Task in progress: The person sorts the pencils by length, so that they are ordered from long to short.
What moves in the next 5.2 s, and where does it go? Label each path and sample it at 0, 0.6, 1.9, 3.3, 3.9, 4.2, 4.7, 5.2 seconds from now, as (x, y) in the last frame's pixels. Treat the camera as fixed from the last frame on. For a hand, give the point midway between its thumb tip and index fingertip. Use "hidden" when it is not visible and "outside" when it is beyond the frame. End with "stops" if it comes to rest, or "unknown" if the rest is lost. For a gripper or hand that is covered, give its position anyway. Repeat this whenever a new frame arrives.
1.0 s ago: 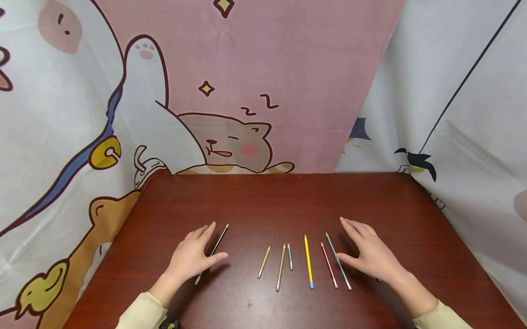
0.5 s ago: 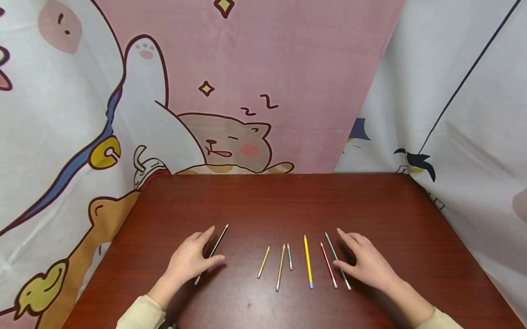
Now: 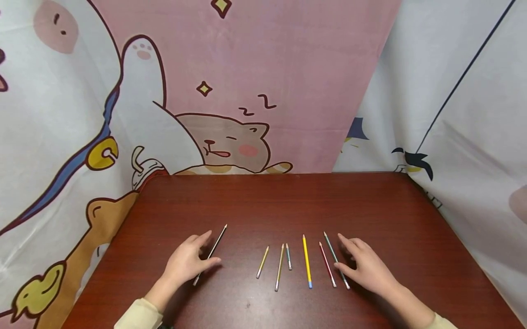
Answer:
long black pencil: (211, 253) (211, 253) (210, 254) (210, 251) (209, 250) (209, 249) (219, 244) (232, 234)
long teal pencil: (336, 260) (336, 260) (338, 259) (340, 254) (341, 251) (343, 250) (342, 248) (336, 239)
left hand: (221, 246) (219, 250) (218, 252) (215, 249) (215, 248) (215, 247) (226, 242) (238, 232)
right hand: (343, 251) (342, 256) (340, 256) (345, 251) (346, 248) (347, 247) (347, 244) (341, 235)

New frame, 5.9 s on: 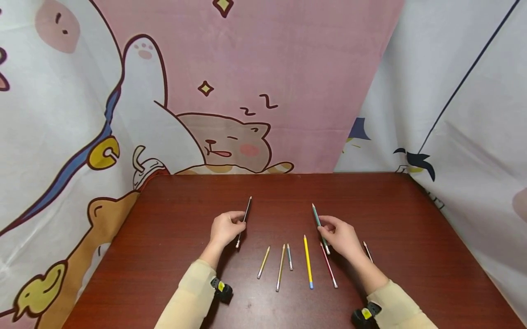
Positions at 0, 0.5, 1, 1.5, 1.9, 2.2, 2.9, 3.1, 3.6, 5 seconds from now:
long black pencil: (244, 222) (245, 215) (239, 213) (232, 213) stops
long teal pencil: (320, 228) (303, 223) (290, 221) (281, 220) (275, 220) (269, 222) (255, 217) (252, 215) (248, 215) (246, 215)
left hand: (249, 220) (251, 213) (244, 211) (237, 211) stops
right hand: (325, 224) (307, 218) (295, 217) (285, 215) (279, 216) (274, 217) (260, 213) (257, 211) (253, 211) (252, 211)

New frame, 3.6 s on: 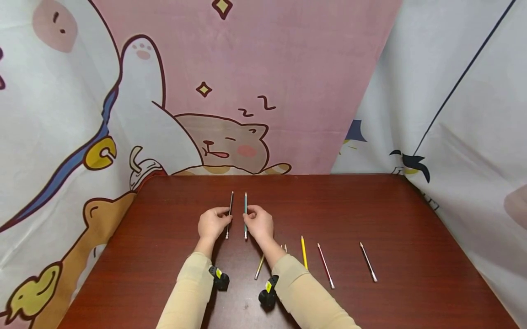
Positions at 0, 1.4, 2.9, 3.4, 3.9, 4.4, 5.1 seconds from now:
left hand: (236, 213) (235, 214) (232, 225) (232, 228) (233, 230) (239, 233) (251, 241)
right hand: (251, 211) (249, 212) (246, 214) (246, 213) (249, 214) (258, 217) (289, 223)

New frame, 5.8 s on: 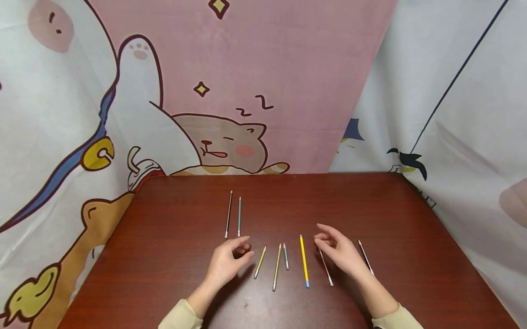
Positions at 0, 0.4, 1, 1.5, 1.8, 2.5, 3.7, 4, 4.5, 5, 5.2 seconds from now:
bright yellow pencil with blue end: (305, 261) (305, 261) (305, 261) (305, 261) (305, 261) (305, 261) (305, 259) (305, 258) (306, 256) (307, 250) (305, 246)
medium tan-yellow pencil: (277, 267) (277, 267) (277, 267) (277, 267) (277, 267) (277, 267) (278, 262) (278, 263) (277, 259) (274, 255) (273, 254)
left hand: (257, 246) (262, 249) (275, 253) (283, 258) (284, 260) (284, 264) (282, 265) (281, 264) (282, 259) (279, 256) (277, 254)
right hand: (323, 233) (334, 239) (329, 252) (315, 257) (309, 260) (308, 261) (310, 257) (313, 256) (313, 256) (315, 250) (314, 246)

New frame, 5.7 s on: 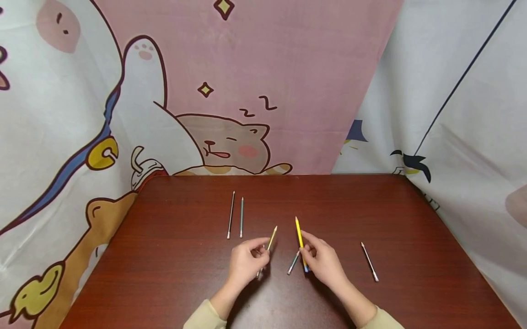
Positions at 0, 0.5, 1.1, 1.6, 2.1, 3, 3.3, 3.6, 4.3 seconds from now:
bright yellow pencil with blue end: (301, 244) (283, 237) (265, 227) (257, 220) (254, 219) stops
medium tan-yellow pencil: (268, 249) (252, 240) (240, 235) (235, 233) (234, 232) (234, 231) (235, 231) (235, 231) (239, 222)
left hand: (273, 248) (257, 238) (245, 234) (240, 232) (238, 231) (238, 230) (238, 230) (239, 230) (243, 220)
right hand: (306, 243) (287, 234) (270, 223) (262, 217) (259, 215) stops

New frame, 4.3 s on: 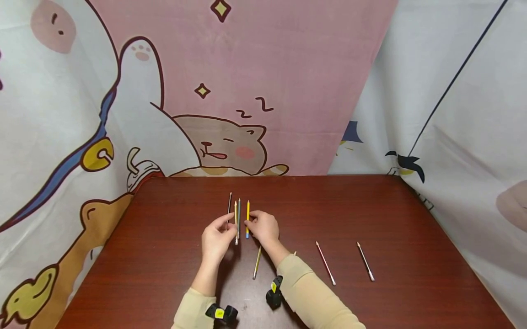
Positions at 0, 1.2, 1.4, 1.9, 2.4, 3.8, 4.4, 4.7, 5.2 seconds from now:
bright yellow pencil with blue end: (248, 219) (249, 211) stops
medium tan-yellow pencil: (236, 223) (249, 217) (253, 217) (256, 216) (257, 218) stops
left hand: (240, 221) (254, 215) (257, 214) (261, 216) (262, 216) (266, 220) (266, 220) (266, 219) (263, 217)
right hand: (253, 218) (271, 216) (277, 214) (285, 215) (289, 217) (293, 221) (302, 225) (307, 224) (320, 226)

